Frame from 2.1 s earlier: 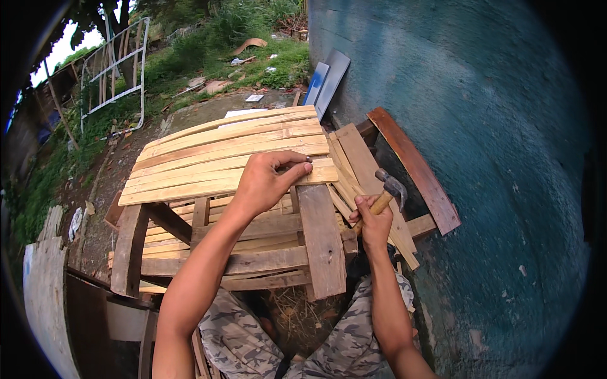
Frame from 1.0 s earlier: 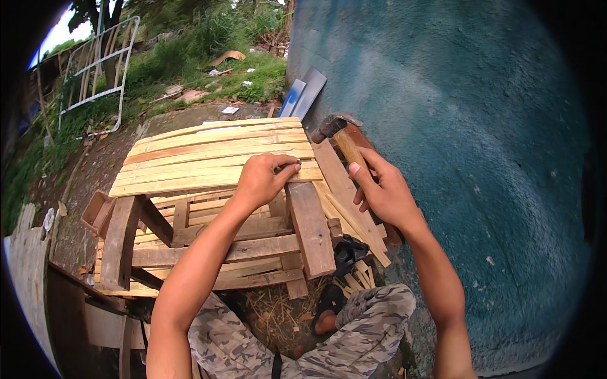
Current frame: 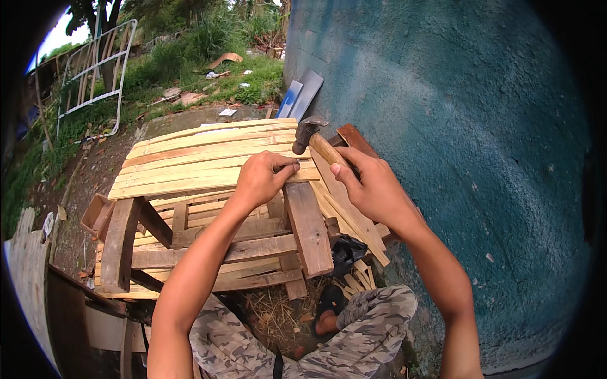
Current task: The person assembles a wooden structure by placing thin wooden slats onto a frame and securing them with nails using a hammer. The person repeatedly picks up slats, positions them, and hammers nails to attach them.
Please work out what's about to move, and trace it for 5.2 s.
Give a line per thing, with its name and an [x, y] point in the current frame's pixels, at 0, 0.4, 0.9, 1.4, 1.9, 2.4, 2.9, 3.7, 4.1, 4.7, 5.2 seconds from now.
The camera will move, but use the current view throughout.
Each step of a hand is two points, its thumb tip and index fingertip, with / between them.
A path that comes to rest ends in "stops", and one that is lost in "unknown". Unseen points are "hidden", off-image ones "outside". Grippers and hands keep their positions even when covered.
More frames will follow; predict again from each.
claw hammer with wooden handle: [331, 155] [333, 154] [332, 161] [343, 131] [338, 148] [333, 156] [337, 146] [334, 149] [340, 149] [342, 135] [344, 151]
right hand: [334, 165]/[335, 153] [335, 164]/[336, 155] [338, 163]/[339, 151] [343, 149]/[343, 137] [341, 156]/[341, 143] [337, 164]/[338, 154] [338, 161]/[340, 152] [338, 158]/[340, 151] [341, 162]/[342, 157] [343, 148]/[345, 141] [348, 165]/[349, 156]

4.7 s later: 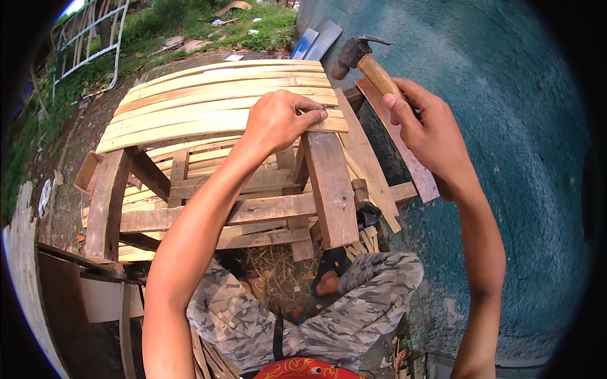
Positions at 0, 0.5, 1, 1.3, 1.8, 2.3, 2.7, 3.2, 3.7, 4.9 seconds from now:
claw hammer with wooden handle: [384, 83] [383, 103] [364, 102] [371, 98] [369, 104] [402, 70] [368, 105] [373, 103] [367, 109] [403, 72]
right hand: [386, 98]/[385, 91] [389, 118]/[387, 109] [368, 112]/[368, 100] [374, 115]/[372, 104] [380, 108]/[378, 98] [395, 92]/[390, 81] [374, 111]/[372, 97] [378, 116]/[378, 108] [378, 114]/[378, 106] [388, 96]/[386, 88]

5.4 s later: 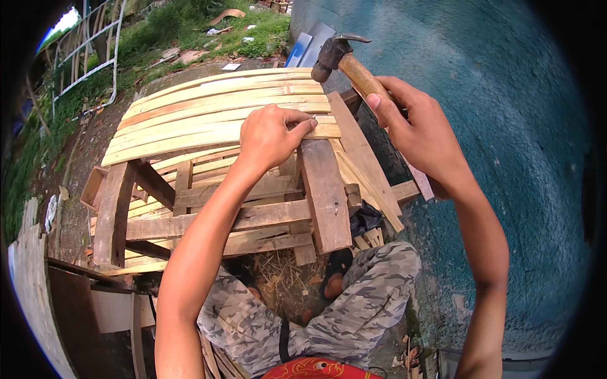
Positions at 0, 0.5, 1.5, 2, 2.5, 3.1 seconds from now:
claw hammer with wooden handle: [367, 85] [356, 114] [356, 115] [380, 88] [409, 39] [372, 72]
left hand: [312, 124]/[306, 122] [312, 124]/[305, 121] [311, 124]/[303, 122] [261, 93]/[248, 89] [253, 98]/[238, 94] [253, 98]/[239, 97]
right hand: [372, 99]/[371, 93] [363, 118]/[365, 111] [367, 118]/[367, 110] [382, 107]/[380, 100] [401, 63]/[397, 54] [371, 100]/[370, 86]

